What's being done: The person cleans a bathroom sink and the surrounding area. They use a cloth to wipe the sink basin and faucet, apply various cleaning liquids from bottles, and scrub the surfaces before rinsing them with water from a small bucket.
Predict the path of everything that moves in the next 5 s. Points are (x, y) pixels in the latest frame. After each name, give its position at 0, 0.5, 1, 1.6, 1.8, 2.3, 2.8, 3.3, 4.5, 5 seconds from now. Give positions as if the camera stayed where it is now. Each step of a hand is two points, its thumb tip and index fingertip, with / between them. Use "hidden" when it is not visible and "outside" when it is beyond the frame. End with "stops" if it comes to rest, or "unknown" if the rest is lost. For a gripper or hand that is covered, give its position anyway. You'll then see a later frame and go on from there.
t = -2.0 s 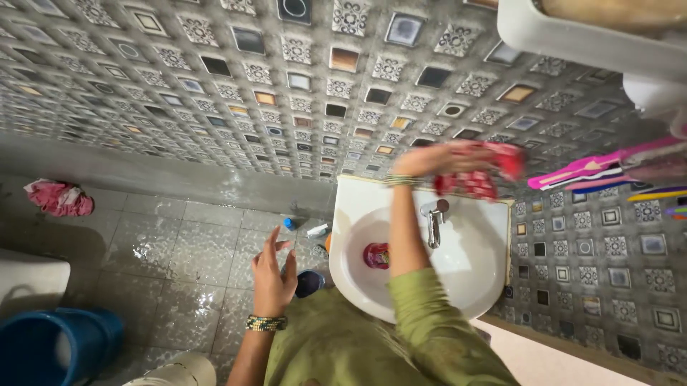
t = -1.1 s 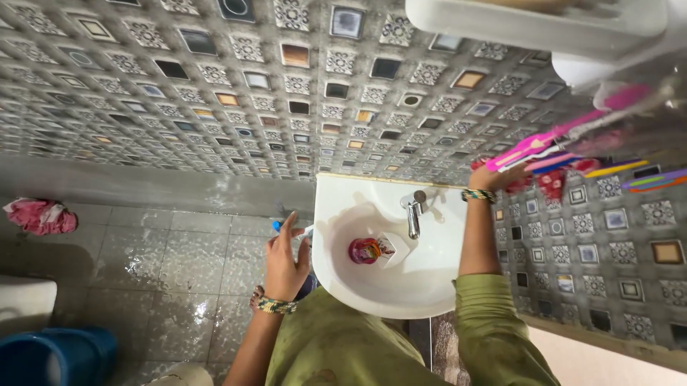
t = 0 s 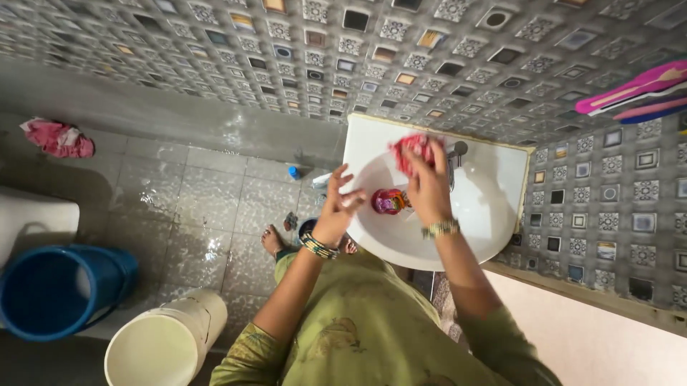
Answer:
red patterned cloth: (411, 152) (421, 142) (476, 161) (453, 189) (485, 198) (441, 174) (443, 184) (502, 186) (409, 154) (350, 176)
left hand: (361, 200)/(346, 168) (326, 204)/(316, 184) (316, 216)/(306, 197) (320, 219)/(313, 202) (315, 217)/(311, 204) (314, 224)/(311, 210) (319, 224)/(320, 212) (317, 223)/(316, 210) (293, 230)/(292, 218) (268, 260)/(267, 248)
right hand: (410, 178)/(404, 149) (404, 165)/(408, 137) (475, 178)/(465, 168) (456, 204)/(453, 182) (472, 210)/(489, 184) (440, 178)/(447, 178) (461, 173)/(454, 170) (498, 190)/(488, 184) (397, 168)/(424, 145) (330, 196)/(344, 174)

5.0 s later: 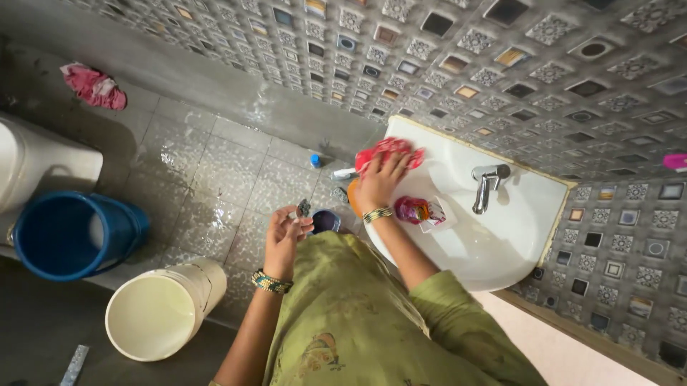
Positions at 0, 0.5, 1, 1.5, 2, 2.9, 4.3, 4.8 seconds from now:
red patterned cloth: (389, 153) (392, 239) (439, 257) (349, 160) (358, 142) (410, 220) (499, 257) (547, 228)
left hand: (298, 219)/(297, 208) (345, 208)/(345, 197) (327, 206)/(325, 194) (269, 210)/(266, 201) (242, 215)/(237, 205) (331, 201)/(329, 191) (390, 189)/(379, 163) (404, 184)/(385, 161)
right hand: (364, 170)/(384, 150) (390, 255)/(389, 247) (428, 285)/(446, 254) (324, 190)/(316, 169) (332, 179)/(336, 164) (388, 242)/(393, 233) (475, 271)/(501, 257) (518, 237)/(563, 225)

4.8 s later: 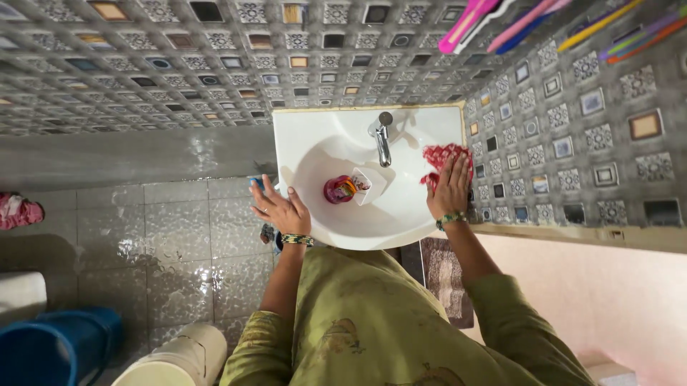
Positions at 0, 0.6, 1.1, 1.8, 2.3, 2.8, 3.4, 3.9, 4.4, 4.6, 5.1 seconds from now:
red patterned cloth: (445, 163) (402, 120) (337, 173) (386, 208) (429, 229) (412, 221) (413, 232) (418, 238) (437, 241) (442, 238) (448, 242)
pink jar holding colorful sachets: (340, 190) (340, 190) (340, 190) (345, 187) (355, 188) (247, 177) (215, 181) (224, 202) (369, 123) (368, 109) (358, 114)
left hand: (290, 188)/(263, 176) (293, 187)/(269, 175) (292, 183)/(270, 170) (338, 200)/(340, 168) (348, 191)/(343, 164) (200, 189)/(226, 177) (169, 201)/(193, 184) (209, 199)/(189, 193) (372, 131)/(355, 93) (379, 122)/(355, 82) (382, 190)/(370, 178)
right hand: (429, 182)/(454, 154) (393, 130)/(397, 106) (356, 181)/(343, 164) (408, 194)/(397, 187) (453, 223)/(443, 213) (435, 210)/(426, 200) (437, 218)/(428, 213) (434, 221)/(428, 224) (454, 228)/(452, 232) (460, 228)/(459, 235) (467, 230)/(464, 233)

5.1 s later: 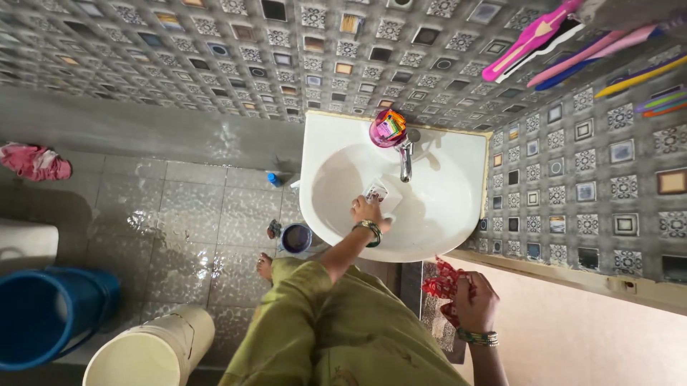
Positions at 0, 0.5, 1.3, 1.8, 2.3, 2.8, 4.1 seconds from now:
red patterned cloth: (443, 284) (427, 282) (368, 281) (380, 274) (415, 204) (425, 190) (379, 222)
white square plastic holder: (382, 197) (360, 194) (193, 181) (344, 191) (427, 156) (429, 121) (429, 121)
left hand: (384, 213)/(374, 197) (324, 200)/(333, 201) (138, 219)/(152, 192) (318, 228)/(322, 213) (335, 219)/(336, 193) (298, 222)/(277, 200) (263, 194)/(272, 192)
right hand: (466, 276)/(462, 278) (429, 265)/(438, 266) (367, 263)/(383, 271) (376, 260)/(396, 231) (416, 187)/(425, 180) (428, 169)/(460, 157) (381, 241)/(373, 236)

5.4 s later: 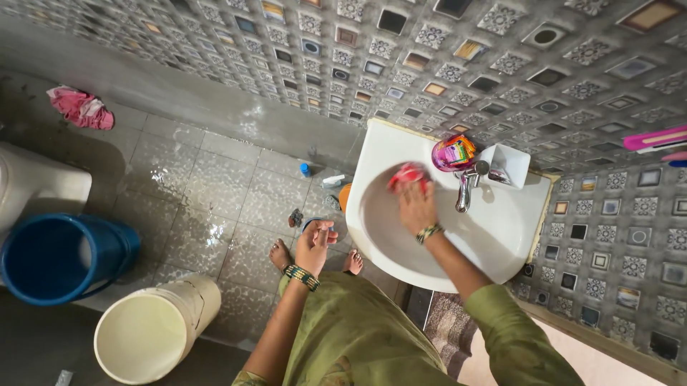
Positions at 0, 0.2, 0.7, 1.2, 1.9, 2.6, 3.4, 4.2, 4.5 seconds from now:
red patterned cloth: (409, 177) (415, 192) (454, 213) (445, 182) (421, 157) (418, 178) (461, 208) (436, 240) (477, 245)
left hand: (326, 224)/(332, 223) (328, 230)/(334, 230) (334, 228)/(339, 227) (333, 230)/(339, 230) (331, 216)/(337, 214) (331, 220)/(337, 221) (358, 227)/(364, 227) (372, 240)/(378, 239) (360, 241)/(365, 239)
right hand: (404, 200)/(405, 180) (424, 197)/(414, 180) (463, 215)/(467, 196) (450, 177)/(478, 176) (425, 162)/(432, 151) (426, 184)/(427, 172) (460, 219)/(458, 198) (446, 234)/(449, 233) (484, 244)/(490, 218)

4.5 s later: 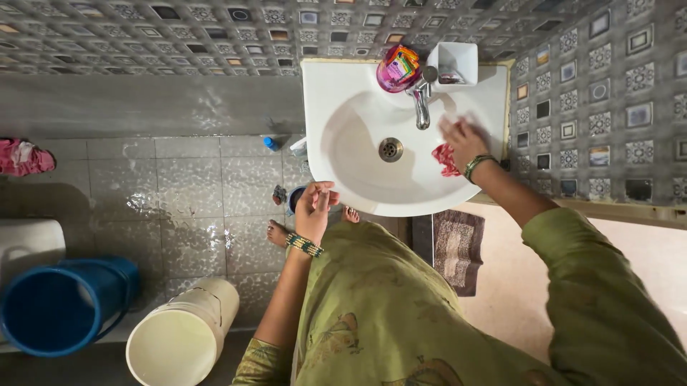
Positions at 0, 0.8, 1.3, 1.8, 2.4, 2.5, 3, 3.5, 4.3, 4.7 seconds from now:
red patterned cloth: (447, 159) (412, 185) (424, 150) (349, 124) (335, 117) (321, 142) (375, 142) (353, 135) (442, 139) (363, 138)
left hand: (326, 189)/(332, 186) (315, 189)/(323, 185) (275, 207)/(275, 199) (270, 205)/(271, 198) (279, 183)/(282, 178) (284, 181)/(288, 175) (301, 173)/(306, 168) (276, 188)/(281, 183) (342, 173)/(347, 168) (329, 190)/(333, 185)
right hand: (453, 156)/(450, 129) (420, 190)/(416, 175) (392, 164)/(416, 137) (342, 126)/(358, 114) (320, 120)/(349, 101) (316, 152)/(335, 120) (388, 141)/(392, 127) (326, 135)/(338, 123) (448, 157)/(443, 129) (353, 149)/(359, 139)

